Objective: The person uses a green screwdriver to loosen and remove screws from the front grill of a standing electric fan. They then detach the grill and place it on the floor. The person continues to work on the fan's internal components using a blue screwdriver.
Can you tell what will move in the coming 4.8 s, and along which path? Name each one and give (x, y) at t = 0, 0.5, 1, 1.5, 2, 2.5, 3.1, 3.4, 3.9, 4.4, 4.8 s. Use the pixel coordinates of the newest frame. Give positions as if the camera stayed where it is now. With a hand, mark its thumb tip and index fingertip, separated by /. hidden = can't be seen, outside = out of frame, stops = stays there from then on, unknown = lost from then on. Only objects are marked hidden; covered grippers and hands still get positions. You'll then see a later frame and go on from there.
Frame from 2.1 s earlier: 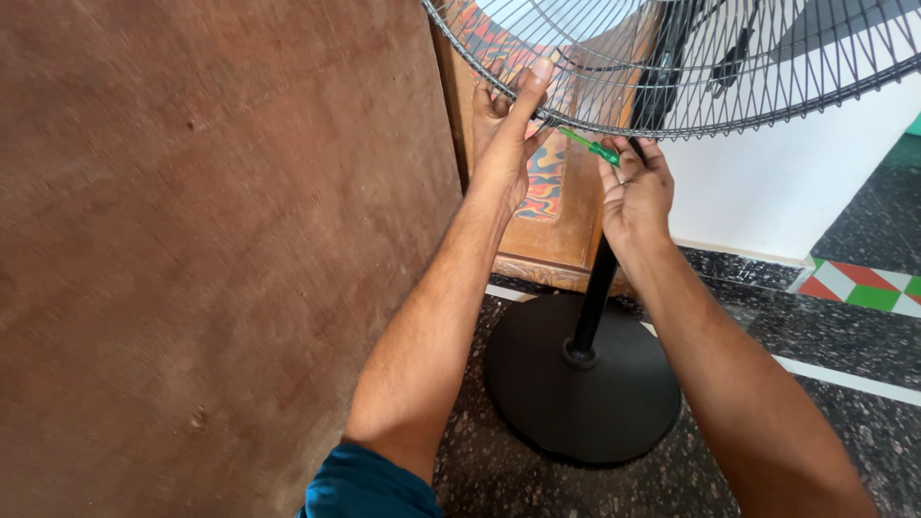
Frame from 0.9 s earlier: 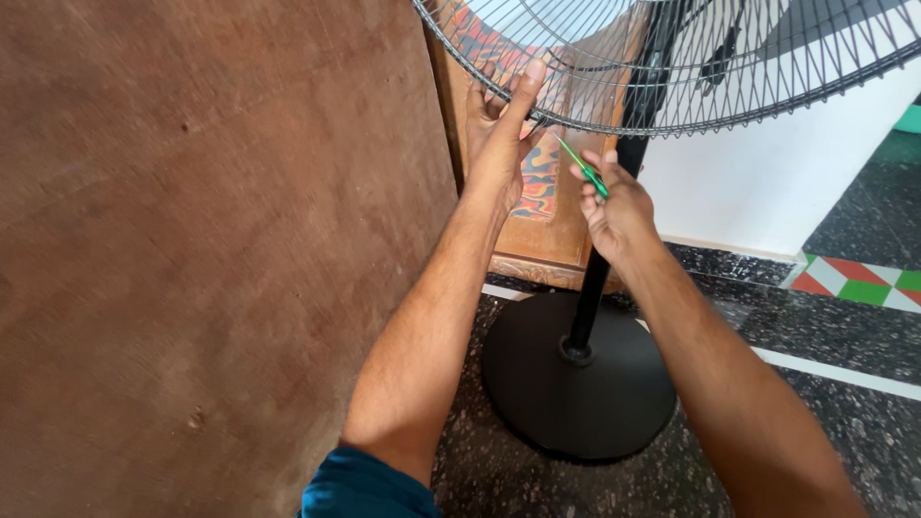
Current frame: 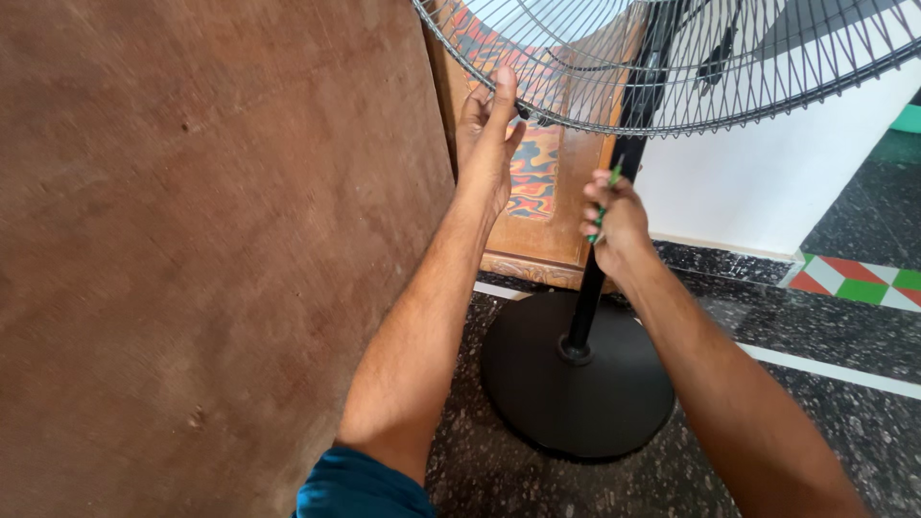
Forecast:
green screwdriver: (607, 194) (873, 127) outside outside outside outside (875, 145) (644, 236) (585, 166) (594, 150) (590, 151)
round wire front fan grill: (659, 50) (684, 18) outside outside outside outside (674, 18) (659, 50) (642, 94) (633, 107) (632, 111)
black flexible grill rim band: (638, 132) (654, 127) (663, 131) (666, 124) (657, 126) (648, 126) (640, 128) (640, 132) (627, 132) stops
left hand: (506, 73)/(510, 79) (488, 12)/(461, 6) outside outside (489, 6)/(413, 6) (476, 3)/(455, 4) (478, 91)/(504, 88) (516, 122)/(524, 106) (509, 107)/(516, 81) (517, 80)/(506, 65) (520, 79)/(495, 72)
right hand: (603, 179)/(594, 177) outside outside outside outside (898, 17)/outside outside/(896, 101) (641, 215)/(628, 204) (596, 183)/(592, 168) (606, 162)/(611, 151) (611, 162)/(620, 157)

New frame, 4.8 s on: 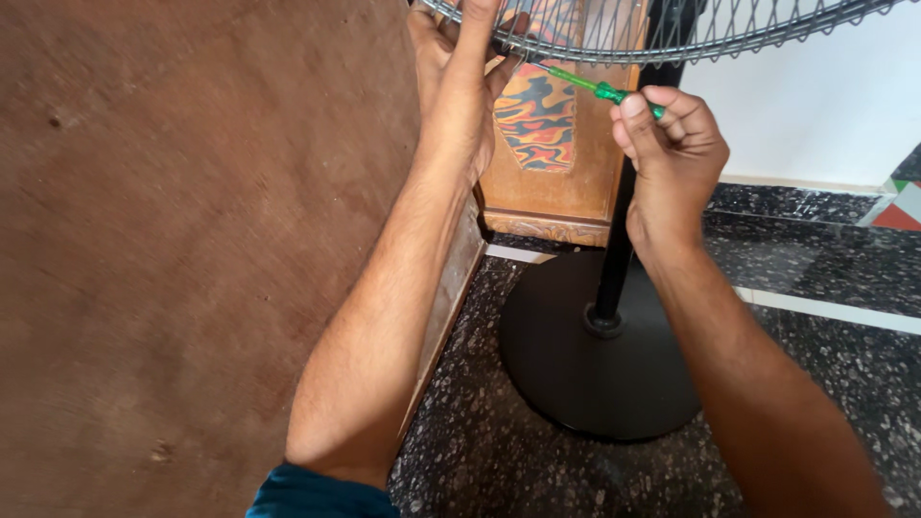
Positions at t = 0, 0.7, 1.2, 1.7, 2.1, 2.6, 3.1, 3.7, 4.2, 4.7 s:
round wire front fan grill: (662, 22) (655, 23) (650, 22) (644, 22) (641, 23) (637, 24) (640, 23) stops
left hand: outside outside (486, 9)/outside (483, 11)/outside (483, 15)/outside (482, 12)/outside (487, 13)/outside stops
right hand: (633, 104)/(647, 97) (630, 98)/(649, 97) (652, 93)/(664, 94) (648, 85)/(655, 97) (642, 97)/(663, 92) (655, 89)/(668, 84) (658, 86)/(669, 79) (660, 83)/(674, 81) (661, 83)/(670, 83) (658, 88)/(666, 82)

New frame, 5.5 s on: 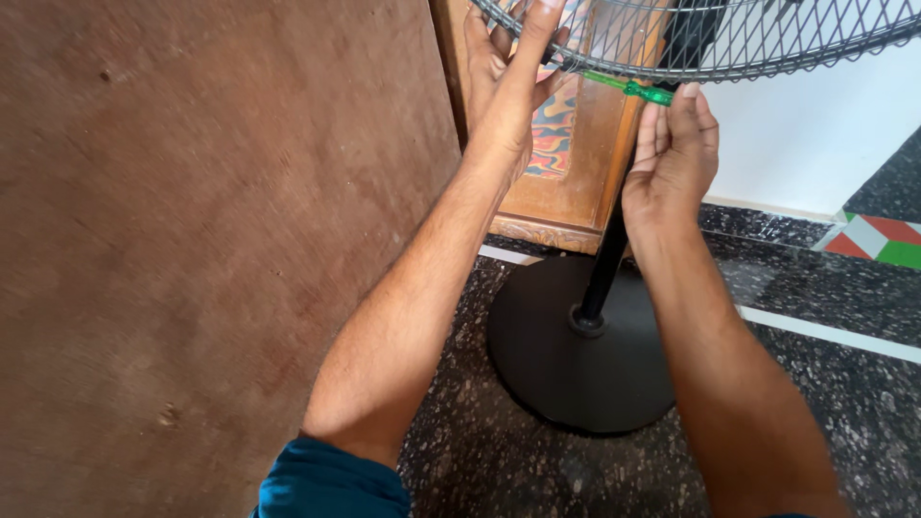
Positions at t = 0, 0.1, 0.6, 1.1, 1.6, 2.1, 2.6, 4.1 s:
green screwdriver: (630, 88) (633, 89) (635, 88) (792, 161) (866, 162) (873, 167) (888, 182) outside
round wire front fan grill: (694, 30) (694, 31) (698, 32) (710, 8) outside outside outside outside
black flexible grill rim band: (691, 76) (691, 77) (695, 80) (697, 74) (723, 76) (725, 82) (736, 95) (800, 168)
left hand: (549, 5)/outside (552, 3)/outside (554, 5)/outside (546, 3)/outside outside outside outside (560, 30)/(518, 25)
right hand: (687, 95)/(694, 91) (685, 98)/(699, 89) (685, 94)/(701, 89) outside/(876, 96) outside outside outside outside

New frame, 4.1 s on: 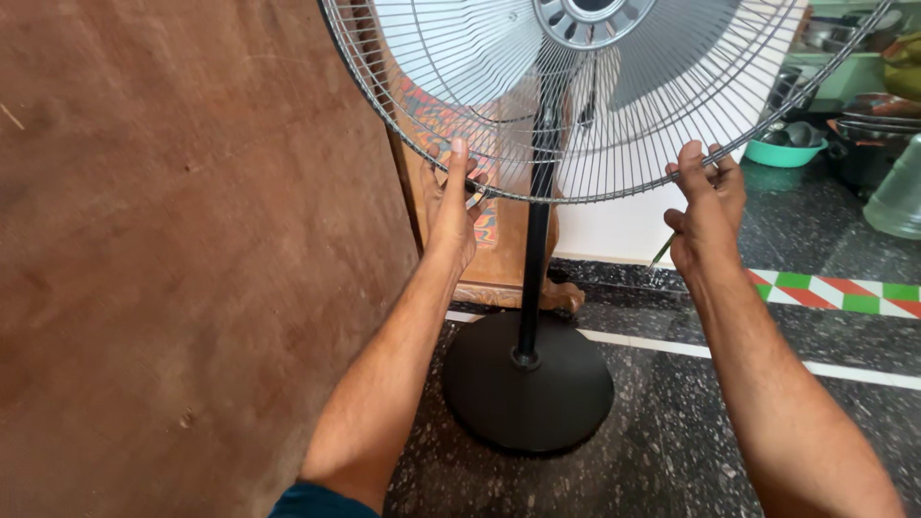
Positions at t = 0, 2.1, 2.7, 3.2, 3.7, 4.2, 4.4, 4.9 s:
green screwdriver: (666, 246) (750, 245) (843, 262) outside outside outside outside outside
round wire front fan grill: (593, 50) (633, 187) (711, 177) (853, 187) outside outside outside outside
black flexible grill rim band: (576, 200) (633, 201) (720, 206) (845, 235) outside outside (914, 294) (865, 339)
left hand: (458, 147)/(443, 143) (529, 164)/(514, 150) (620, 156)/(592, 139) (728, 172)/(684, 153) (800, 196)/(752, 172) (801, 221)/(764, 202) (792, 235)/(758, 212) (758, 270)/(734, 252)
right hand: (691, 145)/(707, 148) (789, 160)/(801, 156) (886, 173)/(892, 183) outside outside outside outside outside

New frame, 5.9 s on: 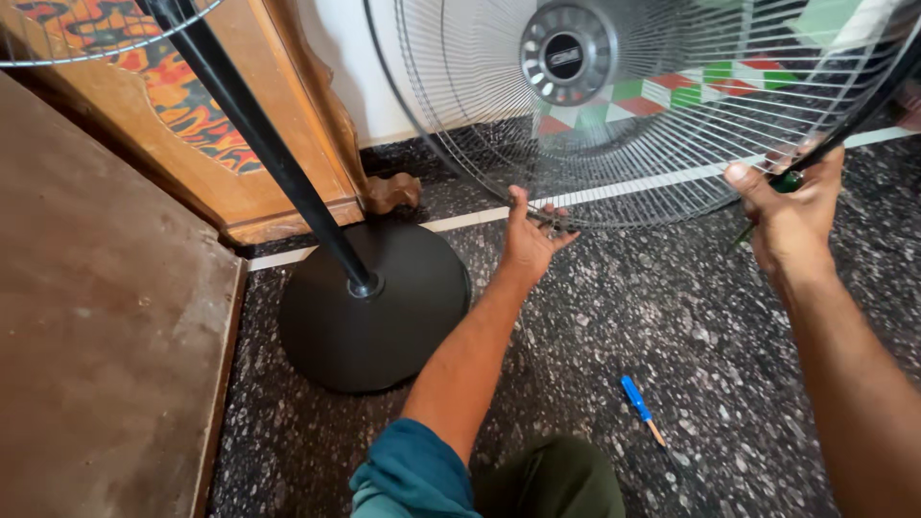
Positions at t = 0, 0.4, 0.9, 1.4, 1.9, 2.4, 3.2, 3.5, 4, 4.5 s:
green screwdriver: (770, 199) (642, 190) (543, 226) (589, 287) (599, 314) (603, 328) (602, 292) (597, 274) (583, 263) (597, 268)
round wire front fan grill: (576, 60) (505, 124) (451, 158) (493, 232) (525, 235) (521, 231) stops
black flexible grill rim band: (648, 220) (582, 246) (465, 176) (489, 280) (493, 311) (502, 321) (519, 292) (516, 278) (509, 270) (512, 254)
left hand: (513, 193)/(527, 194) (495, 221)/(542, 218) (520, 236)/(559, 235) (549, 250)/(570, 253) (492, 307)/(503, 302) (470, 304)/(440, 307) (497, 288)/(491, 285) (489, 281)/(489, 278) (484, 277)/(481, 279) (479, 252)/(482, 249)
right hand: (729, 169)/(792, 140) (590, 188)/(647, 164) (512, 233)/(548, 201) (527, 275)/(525, 254) (550, 308)/(542, 295) (546, 320)/(544, 315) (546, 300)/(551, 298) (550, 275)/(553, 280) (536, 262)/(539, 265) (543, 253)/(546, 257)

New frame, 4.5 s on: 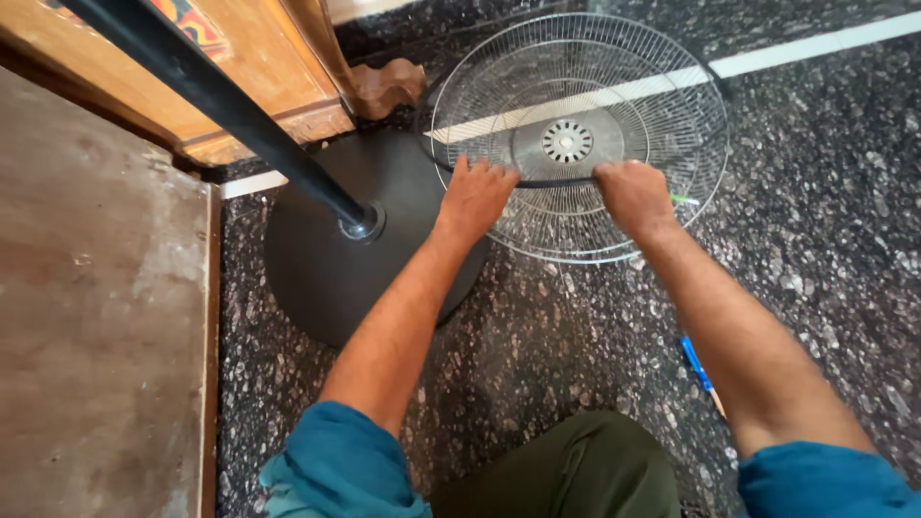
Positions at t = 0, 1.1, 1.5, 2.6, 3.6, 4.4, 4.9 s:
green screwdriver: (676, 199) (645, 204) (624, 200) (539, 205) (549, 220) (551, 212) (554, 235)
black flexible grill rim band: (554, 183) (515, 210) (525, 212) (495, 237) (511, 240) (498, 234) (420, 302)
left hand: (508, 184)/(513, 179) (470, 203)/(465, 204) (488, 235)/(503, 205) (494, 240)/(498, 216) (451, 261)/(460, 226) (423, 264)/(421, 223) (281, 252)/(208, 184)
right hand: (597, 179)/(601, 183) (550, 221)/(548, 169) (571, 201)/(553, 181) (505, 233)/(507, 220) (543, 253)/(542, 244) (530, 255)/(536, 229) (341, 211)/(327, 148)

